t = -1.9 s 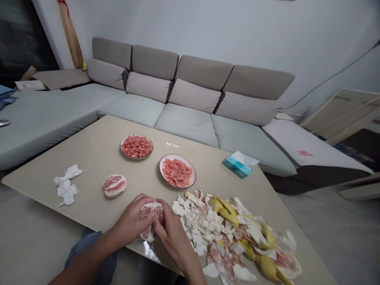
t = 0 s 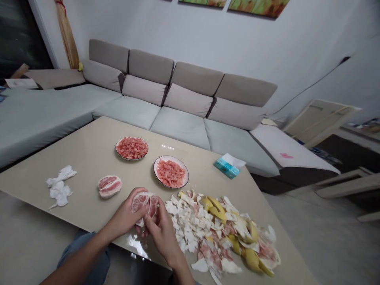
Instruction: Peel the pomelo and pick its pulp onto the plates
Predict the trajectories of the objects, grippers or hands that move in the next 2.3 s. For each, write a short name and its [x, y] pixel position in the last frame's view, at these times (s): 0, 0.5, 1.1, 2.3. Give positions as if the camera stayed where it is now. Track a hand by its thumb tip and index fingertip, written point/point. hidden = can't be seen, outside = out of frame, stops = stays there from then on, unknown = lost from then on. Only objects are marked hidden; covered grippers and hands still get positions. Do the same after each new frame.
peeled pomelo half: [145, 208] [140, 215] [133, 210] [122, 250]
small pomelo segment: hidden hidden [167, 226] [162, 219]
left hand: [150, 205]/[147, 191] [143, 218]/[147, 204] [137, 205]/[141, 199] [118, 260]/[139, 249]
right hand: [145, 213]/[150, 197] [140, 222]/[143, 212] [162, 217]/[161, 198] [169, 199]/[157, 217]

